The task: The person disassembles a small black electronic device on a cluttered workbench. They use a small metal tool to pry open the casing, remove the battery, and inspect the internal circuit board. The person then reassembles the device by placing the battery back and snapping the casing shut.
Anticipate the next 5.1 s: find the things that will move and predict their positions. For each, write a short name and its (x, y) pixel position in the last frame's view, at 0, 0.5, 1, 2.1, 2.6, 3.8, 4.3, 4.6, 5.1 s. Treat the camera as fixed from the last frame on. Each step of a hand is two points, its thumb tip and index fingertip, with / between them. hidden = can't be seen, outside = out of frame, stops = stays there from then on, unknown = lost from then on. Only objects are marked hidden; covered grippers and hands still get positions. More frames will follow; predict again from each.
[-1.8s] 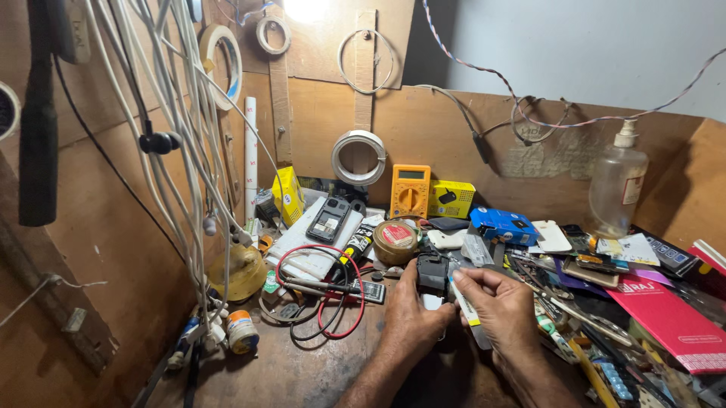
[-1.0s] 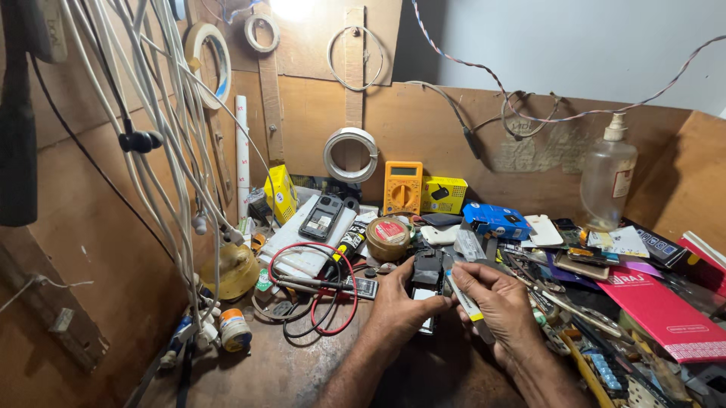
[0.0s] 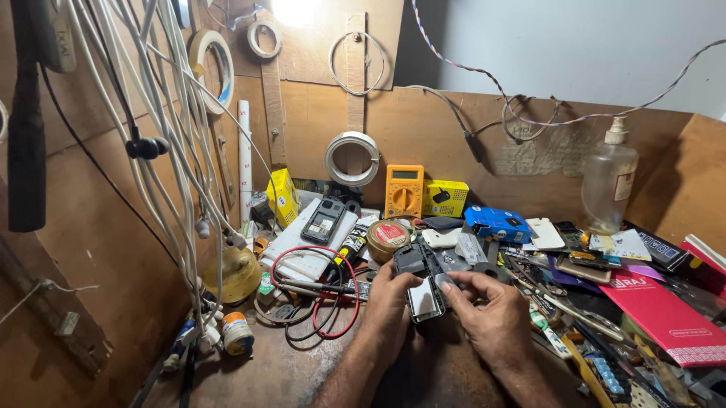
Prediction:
metal pry tool with yellow and white label: (455, 296) (456, 302) (459, 309) (457, 312) (458, 314) (470, 327) stops
metal tweezers: hidden hidden hidden hidden hidden (513, 310) (503, 314) (519, 294) (457, 289)
green circuit board with white display: (422, 298) (418, 295) (419, 295) (417, 292) (416, 292) (415, 293) (418, 288) (424, 289) (426, 284)
left hand: (417, 280)/(417, 257) (408, 270)/(418, 254) (407, 266)/(419, 255) (443, 307)/(427, 253) (443, 310)/(432, 254) (417, 260)/(421, 259) (393, 249)/(424, 251) (399, 257)/(414, 246) (406, 261)/(424, 260)
right hand: (446, 287)/(447, 277) (441, 293)/(445, 279) (442, 294)/(440, 289) (444, 299)/(437, 287) (447, 295)/(440, 286) (509, 313)/(512, 304) (493, 324)/(511, 324) (506, 297)/(524, 297) (427, 296)/(451, 286)

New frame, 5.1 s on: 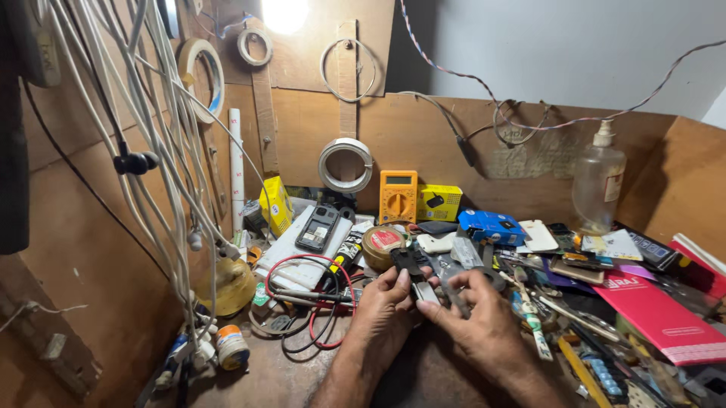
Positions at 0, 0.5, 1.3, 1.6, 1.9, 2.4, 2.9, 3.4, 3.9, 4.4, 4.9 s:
black phone housing: (416, 282) (424, 289) (423, 291) (422, 291) (424, 288) (421, 288) (425, 287) (418, 285) (423, 310) (432, 316) (432, 318)
metal tweezers: (456, 297) (487, 305) (473, 320) (473, 322) hidden hidden hidden (480, 316) (489, 312) (479, 307) (477, 311)
small black phone cover piece: (406, 263) (406, 270) (403, 273) (404, 273) (403, 270) (401, 270) (403, 271) (406, 263) (423, 285) (431, 294) (430, 296)
green circuit board with white display: (424, 292) (436, 300) (433, 300) (434, 300) (435, 295) (435, 295) (439, 294) (425, 299) (422, 328) (423, 334) (424, 340)
left hand: (404, 270)/(422, 268) (415, 283)/(403, 251) (411, 286)/(397, 254) (413, 287)/(397, 255) (413, 283)/(398, 256) (412, 282)/(396, 256) (412, 281)/(398, 255) (397, 270)/(413, 260) (403, 268)/(427, 268) (457, 323)/(412, 258) (449, 323)/(412, 261)
right hand: (426, 305)/(450, 294) (467, 295)/(463, 285) (449, 315)/(451, 314) (449, 315)/(452, 313) (448, 315)/(455, 309) (446, 316)/(454, 311) (454, 311)/(460, 306) (455, 308)/(460, 305) (470, 298)/(470, 298) (464, 298)/(464, 301) (460, 304)/(462, 306)

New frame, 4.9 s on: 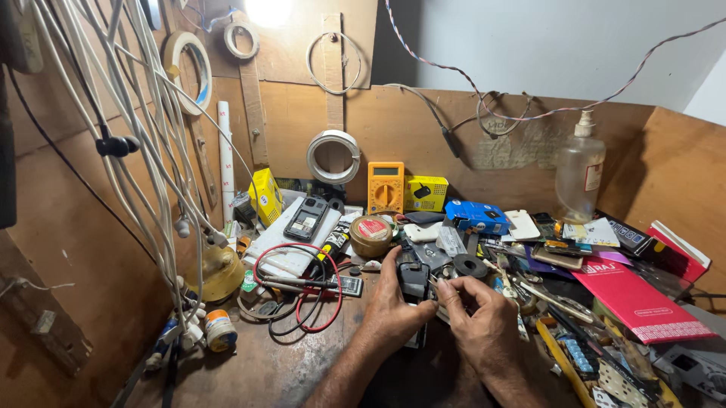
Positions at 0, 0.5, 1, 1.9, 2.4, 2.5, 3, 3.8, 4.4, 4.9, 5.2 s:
black phone housing: (415, 300) (411, 299) (408, 301) (425, 301) (437, 296) (438, 295) (441, 292) (440, 286) (409, 284) stops
metal tweezers: (457, 292) (453, 292) (457, 288) (452, 290) (464, 283) (464, 283) (468, 281) (470, 281) (468, 288) (453, 293) (448, 298)
small black phone cover piece: (414, 280) (411, 276) (398, 276) (390, 268) (385, 262) (382, 262) (384, 273) (374, 278) hidden hidden hidden
green circuit board with white display: (407, 321) (408, 326) (407, 320) (428, 311) (440, 307) (441, 306) (444, 303) (442, 299) (407, 295) stops
left hand: (431, 305)/(397, 247) (425, 304)/(404, 258) (430, 305)/(413, 259) (398, 277)/(408, 259) (384, 270)/(394, 251) (382, 271)/(386, 248) (391, 281)/(382, 244) (425, 278)/(430, 272) (408, 263)/(415, 252) (419, 298)/(388, 247) (422, 302)/(391, 251)
right hand: (441, 286)/(444, 288) (435, 288)/(435, 294) (444, 282)/(442, 291) (433, 300)/(440, 286) (447, 292)/(450, 278) (448, 291)/(452, 277) (451, 287)/(455, 276) (450, 283)/(454, 274) (455, 276)/(447, 286) (439, 290)/(441, 288) (434, 295)/(438, 291)

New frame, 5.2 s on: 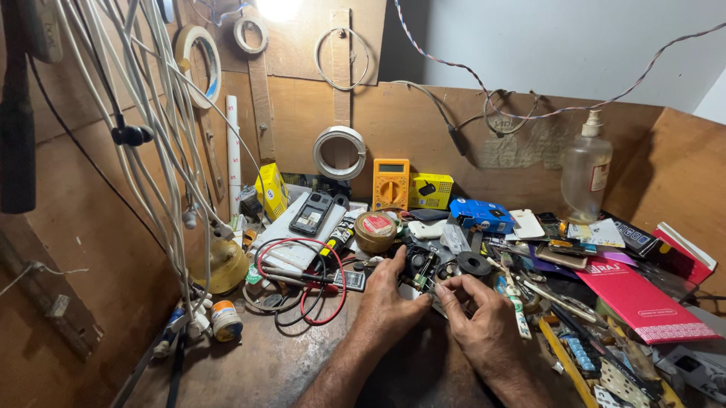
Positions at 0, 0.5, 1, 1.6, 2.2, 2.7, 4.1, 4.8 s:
black phone housing: (416, 280) (428, 280) (422, 281) (438, 275) (466, 276) (441, 258) hidden hidden
metal tweezers: (454, 296) (462, 290) (471, 286) (469, 289) (504, 288) (453, 301) (459, 298) (452, 310)
green circuit board with white display: (412, 289) (420, 287) (409, 296) (397, 298) (397, 293) (397, 287) (433, 275) (420, 283)
left hand: (427, 299)/(396, 249) (438, 300)/(410, 256) (417, 277)/(431, 265) (388, 260)/(418, 259) (371, 246)/(415, 242) (363, 242)/(409, 236) (399, 246)/(409, 257) (410, 266)/(408, 274)
right hand: (440, 292)/(443, 289) (444, 288)/(445, 291) (454, 280)/(456, 285) (449, 282)/(452, 270) (489, 277)/(504, 276) (425, 293)/(436, 298) (431, 289)/(465, 267) (415, 306)/(445, 280)

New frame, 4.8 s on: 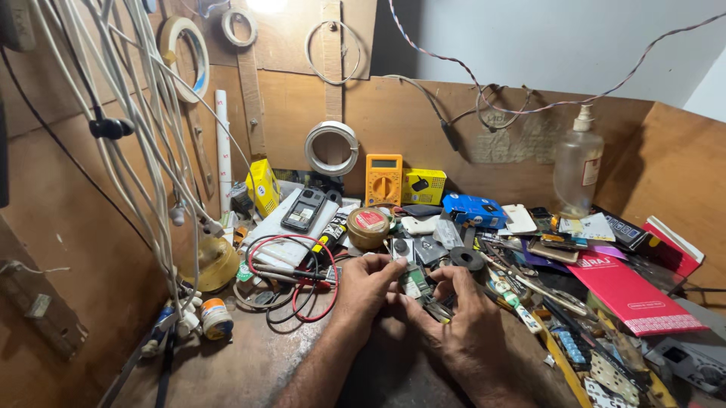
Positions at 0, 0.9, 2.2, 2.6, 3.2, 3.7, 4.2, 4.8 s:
metal pry tool with yellow and white label: (440, 314) (445, 297) (439, 290) (441, 293) (440, 294) (437, 295) stops
green circuit board with white display: (412, 280) (404, 299) (417, 290) (415, 284) (414, 284) (405, 289) (404, 294) (402, 296)
left hand: (402, 262)/(400, 270) (401, 274)/(393, 282) (399, 270)/(396, 272) (394, 267)/(392, 272) (394, 266)/(395, 267) (390, 268)/(388, 265) (386, 265)/(379, 263) (382, 255)/(383, 254)
right hand: (407, 302)/(436, 276) (439, 300)/(457, 286) (441, 286)/(439, 274) (410, 311)/(427, 278) (412, 312)/(428, 279) (406, 321)/(423, 276) (427, 284)/(435, 275) (441, 288)/(441, 278)

